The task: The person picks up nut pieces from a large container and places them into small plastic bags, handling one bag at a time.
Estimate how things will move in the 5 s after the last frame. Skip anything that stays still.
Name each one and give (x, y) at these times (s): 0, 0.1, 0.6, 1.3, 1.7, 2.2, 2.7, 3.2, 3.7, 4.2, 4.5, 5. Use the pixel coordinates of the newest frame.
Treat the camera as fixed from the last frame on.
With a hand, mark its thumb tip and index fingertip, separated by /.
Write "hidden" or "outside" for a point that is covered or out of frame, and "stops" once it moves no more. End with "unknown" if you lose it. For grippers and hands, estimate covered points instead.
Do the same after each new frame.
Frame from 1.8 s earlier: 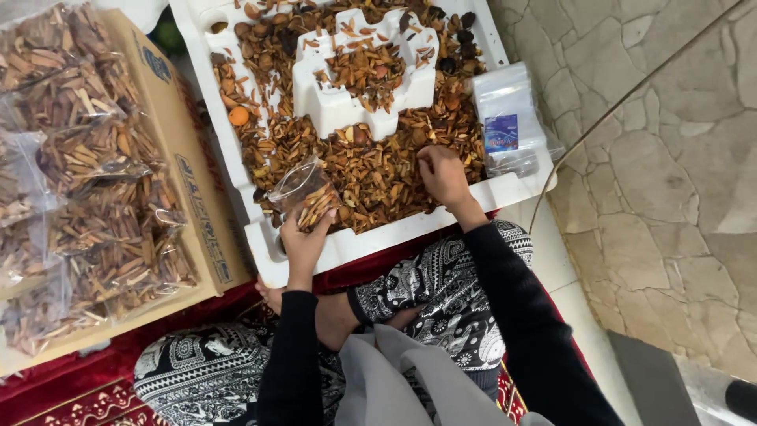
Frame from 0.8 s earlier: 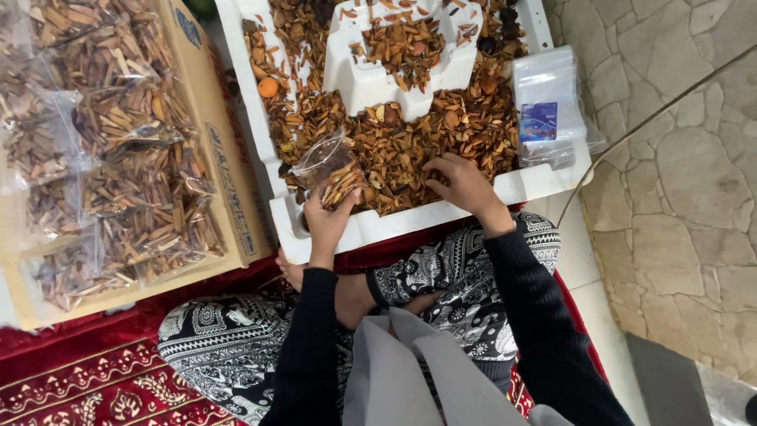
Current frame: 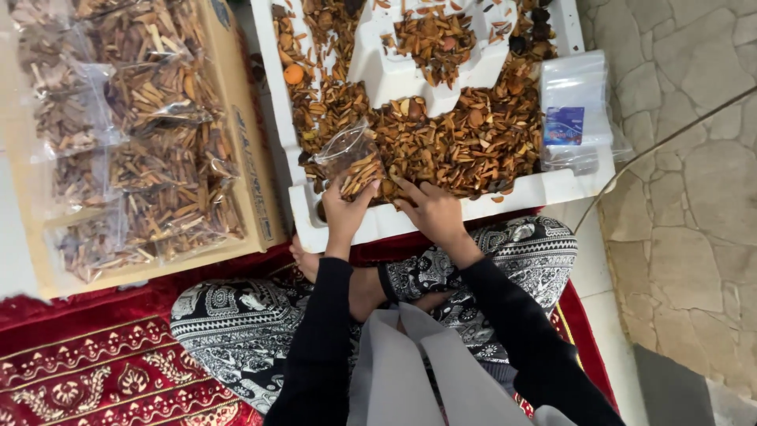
small clear zip bag of nut pieces: (351, 162) (351, 162) (348, 158) (349, 159) (349, 159) (348, 159) (345, 160) (346, 160) (343, 160) (343, 160) (344, 160) (334, 165)
handful of brown nut pieces: hidden hidden hidden hidden hidden hidden (436, 182) (434, 175) (433, 167) hidden hidden hidden
left hand: (378, 184)/(361, 171) (378, 183)/(361, 171) (375, 182)/(361, 171) (375, 182)/(360, 170) (376, 182)/(360, 170) (375, 182)/(360, 170) (373, 181)/(358, 171) (373, 181)/(357, 167) (371, 182)/(356, 170) (369, 183)/(355, 170) (371, 181)/(355, 170) (358, 174)/(343, 170)
right hand: (397, 198)/(401, 183) (397, 192)/(395, 181) (442, 151)/(445, 139) (426, 186)/(429, 182) (436, 183)/(438, 180) (426, 185)/(428, 182) (434, 182)/(433, 189) (406, 167)/(400, 171) (435, 163)/(437, 168) (409, 190)/(405, 190) (418, 192)/(421, 185) (453, 148)/(455, 148)

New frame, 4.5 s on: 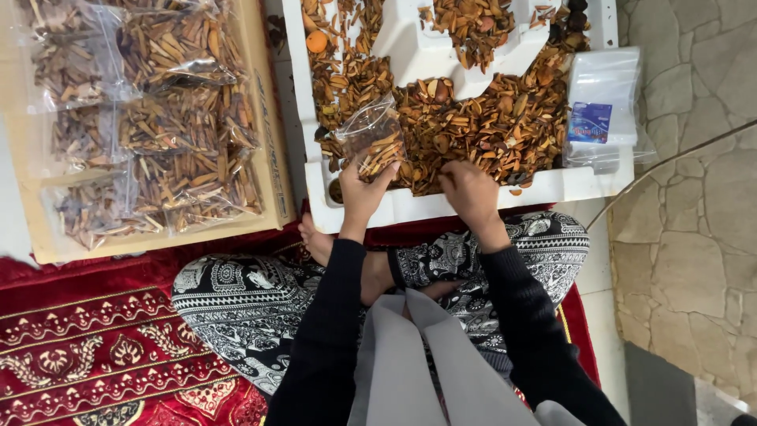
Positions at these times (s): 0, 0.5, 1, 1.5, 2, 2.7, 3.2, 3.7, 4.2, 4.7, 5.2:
handful of brown nut pieces: hidden hidden hidden hidden hidden hidden (511, 130) (508, 137) (506, 143) (500, 137) (494, 131)
right hand: (439, 180)/(443, 173) (482, 138)/(484, 137) (415, 144)/(414, 142) (458, 114)/(472, 120) (499, 105)/(493, 123) (460, 121)/(467, 116) (492, 123)/(493, 129) (473, 138)/(468, 133) (510, 126)/(507, 138) (477, 127)/(480, 135) (472, 119)/(471, 118)

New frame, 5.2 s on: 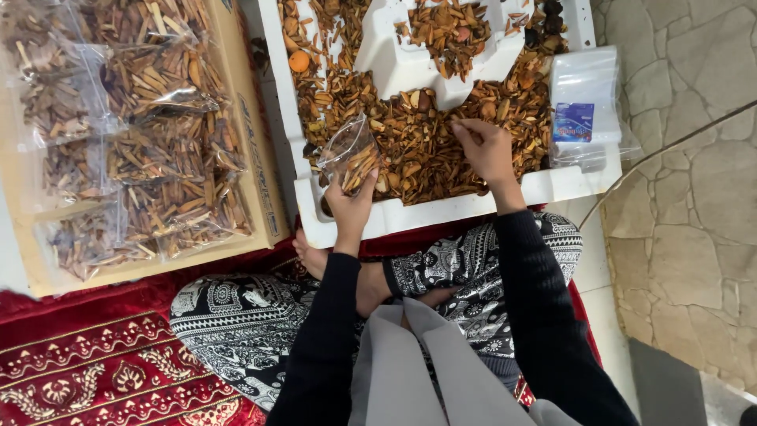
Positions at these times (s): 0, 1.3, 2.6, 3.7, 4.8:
small clear zip bag of nut pieces: (350, 155) (350, 154) (436, 187) (485, 211) (393, 169)
handful of brown nut pieces: (475, 136) hidden (486, 152) (511, 183) hidden
left hand: (376, 172)/(360, 162) (374, 173)/(360, 162) (439, 211)/(433, 187) (491, 254)/(489, 219) (432, 205)/(413, 184)
right hand: (453, 126)/(452, 125) (427, 128)/(432, 123) (476, 142)/(464, 153) (513, 218)/(489, 211) (532, 120)/(534, 115)

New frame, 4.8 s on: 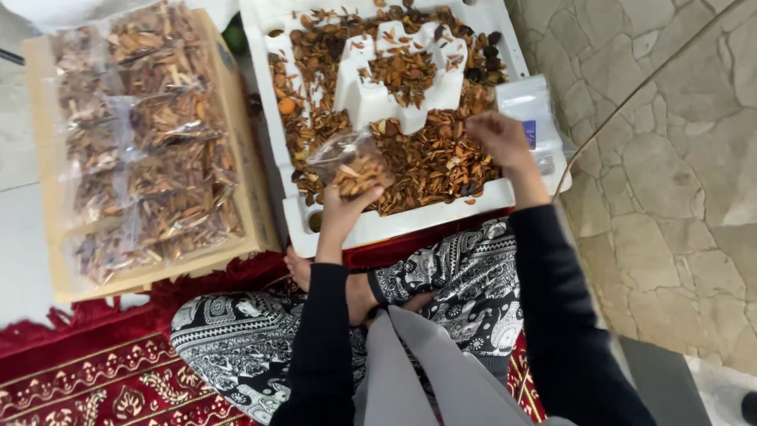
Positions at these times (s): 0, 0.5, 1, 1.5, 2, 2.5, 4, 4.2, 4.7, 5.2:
small clear zip bag of nut pieces: (351, 164) (356, 175) (327, 174) (326, 173) (328, 172) (327, 170) (337, 169) stops
handful of brown nut pieces: hidden hidden hidden hidden hidden hidden (400, 183) (414, 181) (417, 175) hidden
left hand: (385, 190)/(370, 178) (378, 194)/(365, 184) (353, 181)/(339, 176) (351, 180)/(341, 179) (350, 181)/(337, 175) (350, 180)/(338, 174) (351, 186)/(342, 176) (351, 185)/(343, 175) (351, 186)/(339, 175) (348, 186)/(337, 175)
right hand: (466, 125)/(469, 123) (438, 167)/(441, 156) (391, 201)/(382, 192) (424, 163)/(423, 159) (369, 200)/(362, 186) (413, 177)/(406, 165) (405, 178)/(400, 170) (406, 179)/(405, 169) (399, 166)/(397, 159) (367, 180)/(372, 176)

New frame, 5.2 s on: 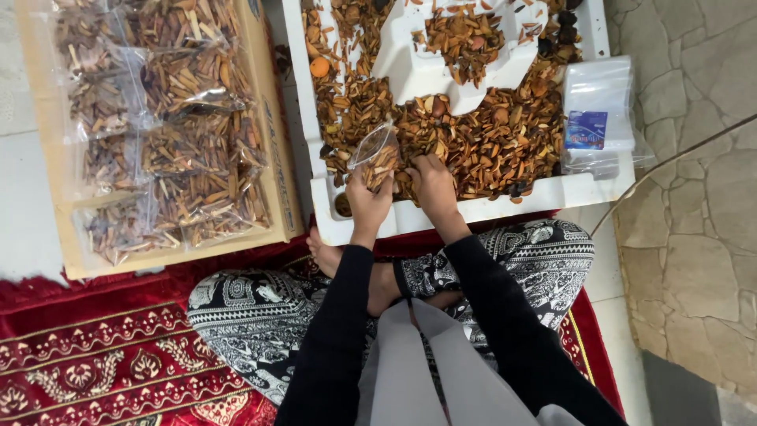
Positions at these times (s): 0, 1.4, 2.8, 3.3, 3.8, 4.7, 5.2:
handful of brown nut pieces: hidden (430, 182) (468, 175) hidden hidden hidden hidden
right hand: (409, 168)/(414, 163) (416, 174)/(414, 171) (477, 156)/(469, 162) (438, 152)/(442, 134) (435, 158)/(432, 144) (492, 147)/(502, 127) (429, 171)/(428, 146)

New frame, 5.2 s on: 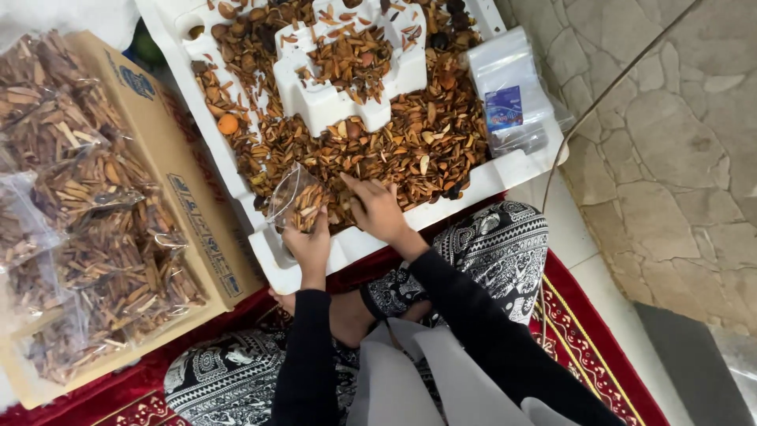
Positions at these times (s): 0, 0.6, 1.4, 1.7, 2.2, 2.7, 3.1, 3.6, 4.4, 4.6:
handful of brown nut pieces: hidden (422, 165) (415, 171) (401, 182) (397, 181) (394, 179) (390, 178) (392, 182) (400, 161) (398, 160)
right hand: (353, 201)/(341, 178) (412, 159)/(405, 156) (411, 161)/(411, 165) (402, 176)/(401, 176) (377, 191)/(376, 178) (377, 171)/(378, 176) (387, 156)/(384, 183) (394, 165)/(378, 175) (398, 139)/(392, 158) (391, 139)/(395, 158)

